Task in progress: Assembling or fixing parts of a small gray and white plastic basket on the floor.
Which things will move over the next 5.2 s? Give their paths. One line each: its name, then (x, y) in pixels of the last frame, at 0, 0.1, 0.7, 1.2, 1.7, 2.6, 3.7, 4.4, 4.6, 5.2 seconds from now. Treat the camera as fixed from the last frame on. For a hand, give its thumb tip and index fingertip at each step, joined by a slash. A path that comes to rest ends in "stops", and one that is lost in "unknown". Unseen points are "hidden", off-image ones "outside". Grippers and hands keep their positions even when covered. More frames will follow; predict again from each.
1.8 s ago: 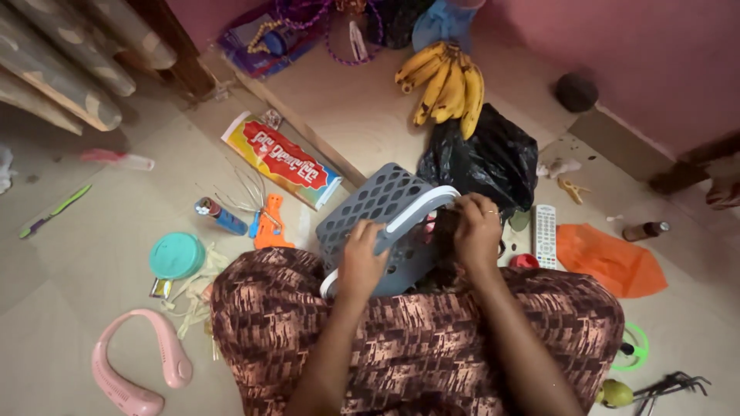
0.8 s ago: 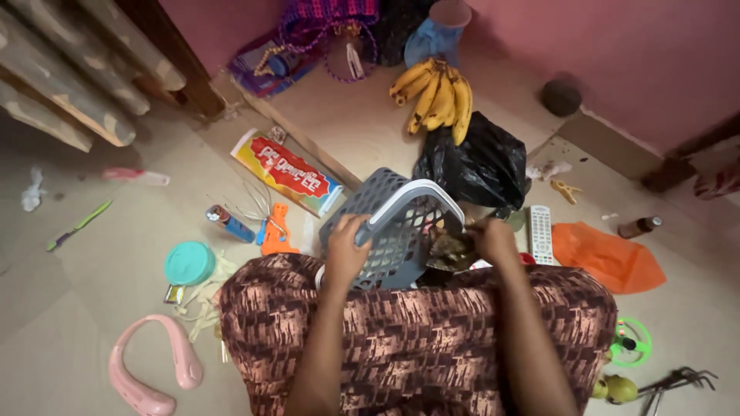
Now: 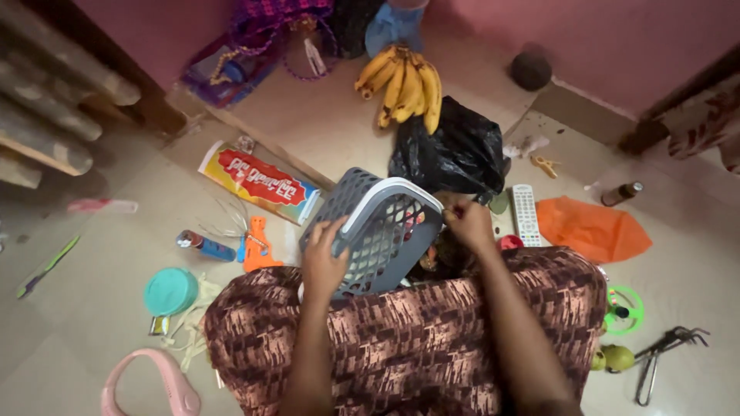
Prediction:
gray plastic basket with white handles: (373, 231) (373, 231) (363, 230) (357, 232) (367, 234) (357, 235) (354, 234) (367, 243) (360, 244) (327, 249)
dark multicolored cleaning cloth: (446, 254) (447, 256) (436, 258) (423, 244) (446, 251) (411, 244) (393, 242) (431, 243) (431, 244) (396, 265)
left hand: (346, 250)/(343, 218) (345, 250)/(344, 218) (361, 247)/(345, 220) (359, 241)/(352, 222) (361, 239)/(353, 217) (371, 245)/(376, 218) (367, 246)/(367, 219) (329, 308)/(314, 291) (323, 282)/(310, 267) (346, 258)/(345, 230)
right hand: (446, 213)/(451, 210) (444, 211)/(452, 208) (426, 196)/(429, 195) (413, 190)/(422, 189) (445, 211)/(455, 210) (414, 196)/(407, 189) (408, 197)/(409, 184) (464, 212)/(467, 194) (455, 215)/(459, 198) (398, 232)/(395, 224)

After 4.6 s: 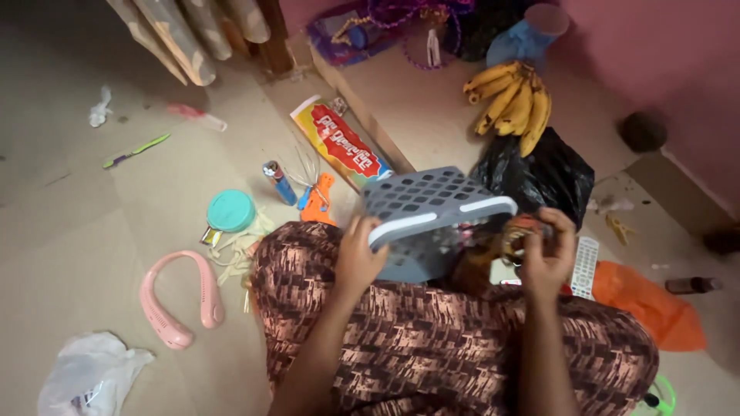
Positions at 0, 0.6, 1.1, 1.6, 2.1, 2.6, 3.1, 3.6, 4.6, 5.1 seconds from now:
gray plastic basket with white handles: (431, 222) (403, 214) (394, 203) (396, 205) (403, 211) (391, 211) (407, 209) (434, 205) stops
dark multicolored cleaning cloth: (497, 247) (451, 256) (442, 248) (440, 252) (448, 255) (446, 251) (452, 249) (466, 248) (431, 253) (457, 244)
left hand: (384, 243)/(378, 225) (416, 228)/(427, 203) (395, 212)/(411, 197) (397, 207)/(409, 195) (382, 209)/(395, 194) (354, 238)/(334, 225) (381, 240)/(399, 206) (438, 226)/(441, 179) (430, 214)/(453, 181) (430, 227)/(452, 186)
right hand: (533, 229)/(544, 214) (465, 226)/(465, 218) (445, 221)/(446, 212) (450, 224)/(455, 216) (467, 229)/(472, 224) (464, 229)/(460, 214) (475, 221)/(473, 214) (490, 214)/(487, 209) (436, 233)/(433, 212) (481, 212)/(476, 192)

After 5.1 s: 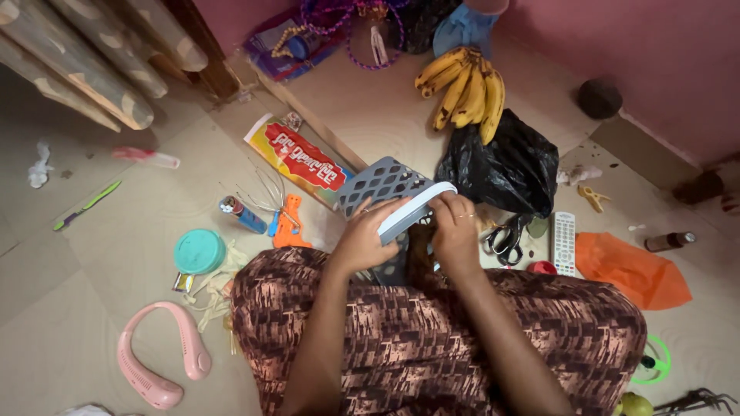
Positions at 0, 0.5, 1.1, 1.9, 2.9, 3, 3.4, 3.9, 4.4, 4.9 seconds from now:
gray plastic basket with white handles: (395, 217) (395, 216) (392, 217) (392, 219) (406, 213) stops
dark multicolored cleaning cloth: (423, 257) (426, 251) (433, 249) (507, 235) (465, 237) (462, 238) (494, 241) (460, 245) (481, 247) (486, 251)
left hand: (394, 244)/(408, 198) (389, 242)/(405, 199) (397, 235)/(378, 198) (389, 228)/(388, 203) (403, 230)/(406, 184) (404, 232)/(407, 185) (401, 237)/(412, 196) (399, 233)/(410, 198) (406, 227)/(410, 197) (402, 234)/(411, 197)
right hand: (442, 219)/(433, 201) (441, 215)/(435, 196) (468, 216)/(461, 206) (521, 201)/(532, 189) (462, 207)/(471, 193) (457, 206)/(464, 195) (439, 221)/(433, 201) (471, 209)/(470, 193) (419, 239)/(414, 217) (433, 230)/(422, 214)

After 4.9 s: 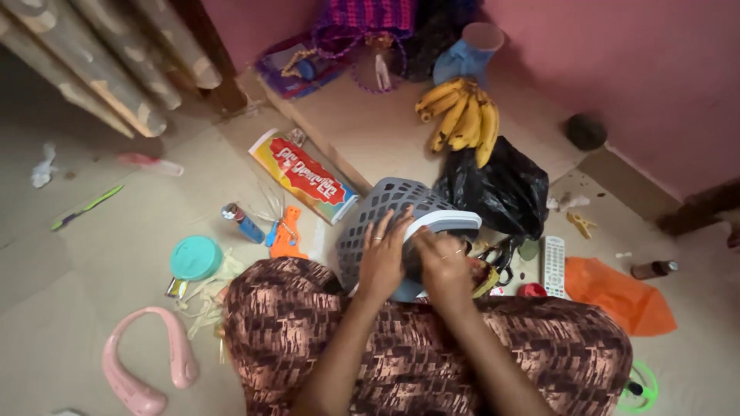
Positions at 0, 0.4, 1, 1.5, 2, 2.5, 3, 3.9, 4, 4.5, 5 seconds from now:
gray plastic basket with white handles: (404, 233) (403, 234) (404, 249) (397, 244) (406, 247) (406, 251) (405, 252) (402, 274) (399, 273) (403, 257) (396, 275)
dark multicolored cleaning cloth: (480, 273) (441, 275) (421, 292) (397, 287) (455, 294) (436, 284) (481, 274) (453, 276) (431, 286) (423, 263) (378, 286)
left hand: (398, 253)/(409, 218) (375, 287)/(361, 259) (352, 272)/(355, 258) (355, 269)/(359, 260) (361, 270)/(363, 259) (357, 269)/(353, 261) (353, 268)/(335, 260) (367, 237)/(353, 216) (370, 238)/(359, 217) (353, 236)/(361, 211) (331, 219)/(358, 223)
right hand: (429, 250)/(419, 234) (430, 242)/(430, 234) (429, 258)/(430, 247) (414, 262)/(411, 250) (395, 281)/(382, 264) (452, 264)/(442, 255) (529, 242)/(531, 229) (464, 269)/(461, 237) (432, 270)/(426, 243) (424, 250)/(427, 244) (374, 293)/(375, 287)

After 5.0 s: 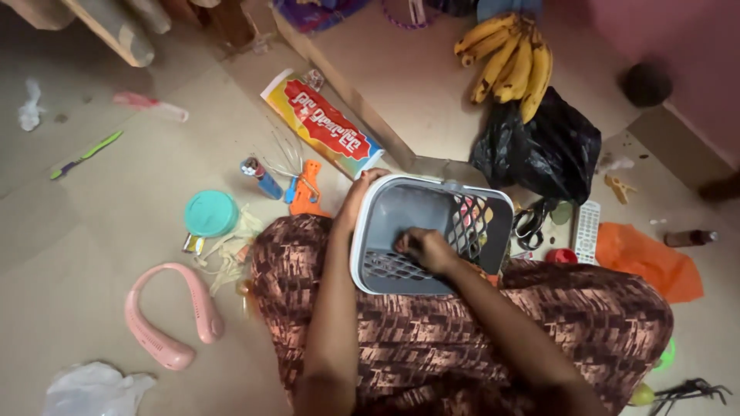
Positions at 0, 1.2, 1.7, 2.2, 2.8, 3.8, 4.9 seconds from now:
gray plastic basket with white handles: (430, 235) (441, 245) (454, 249) (455, 252) (451, 252) (449, 256) (461, 255)
dark multicolored cleaning cloth: (407, 244) (403, 254) (409, 247) (437, 226) (442, 250) (446, 253) (465, 228)
left hand: (363, 170)/(390, 176) (379, 173)/(403, 190) (390, 171)/(407, 197) (398, 174)/(410, 203) (400, 176)/(411, 204) (390, 178)/(404, 205) (407, 186)/(412, 215)
right hand: (403, 250)/(404, 244) (403, 264)/(394, 237) (417, 257)/(393, 255) (430, 230)/(430, 210) (394, 263)/(383, 253) (395, 262)/(392, 237) (462, 230)/(469, 221)

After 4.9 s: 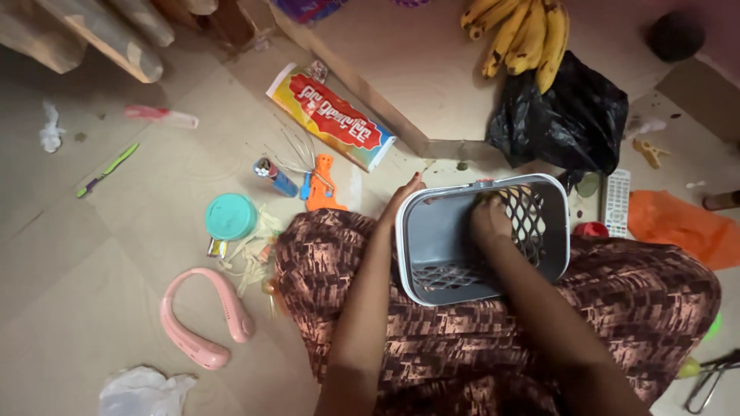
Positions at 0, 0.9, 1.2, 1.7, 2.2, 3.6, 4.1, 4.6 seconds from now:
gray plastic basket with white handles: (481, 239) (477, 237) (477, 239) (481, 231) (482, 237) (483, 217) (446, 207) (483, 216)
dark multicolored cleaning cloth: (483, 210) (476, 222) (472, 232) (472, 214) (466, 236) (475, 212) (429, 214) (472, 221)
left hand: (418, 174)/(426, 203) (411, 171)/(424, 200) (411, 171)/(422, 202) (420, 181)/(432, 192) (423, 188)/(431, 195) (424, 188)/(429, 185) (400, 180)/(405, 165) (447, 216)/(476, 180)
right hand: (480, 213)/(487, 203) (470, 222)/(474, 222) (478, 227)/(481, 227) (473, 208)/(468, 185) (431, 250)/(423, 248) (453, 229)/(453, 226) (406, 258)/(384, 246) (437, 229)/(434, 219)

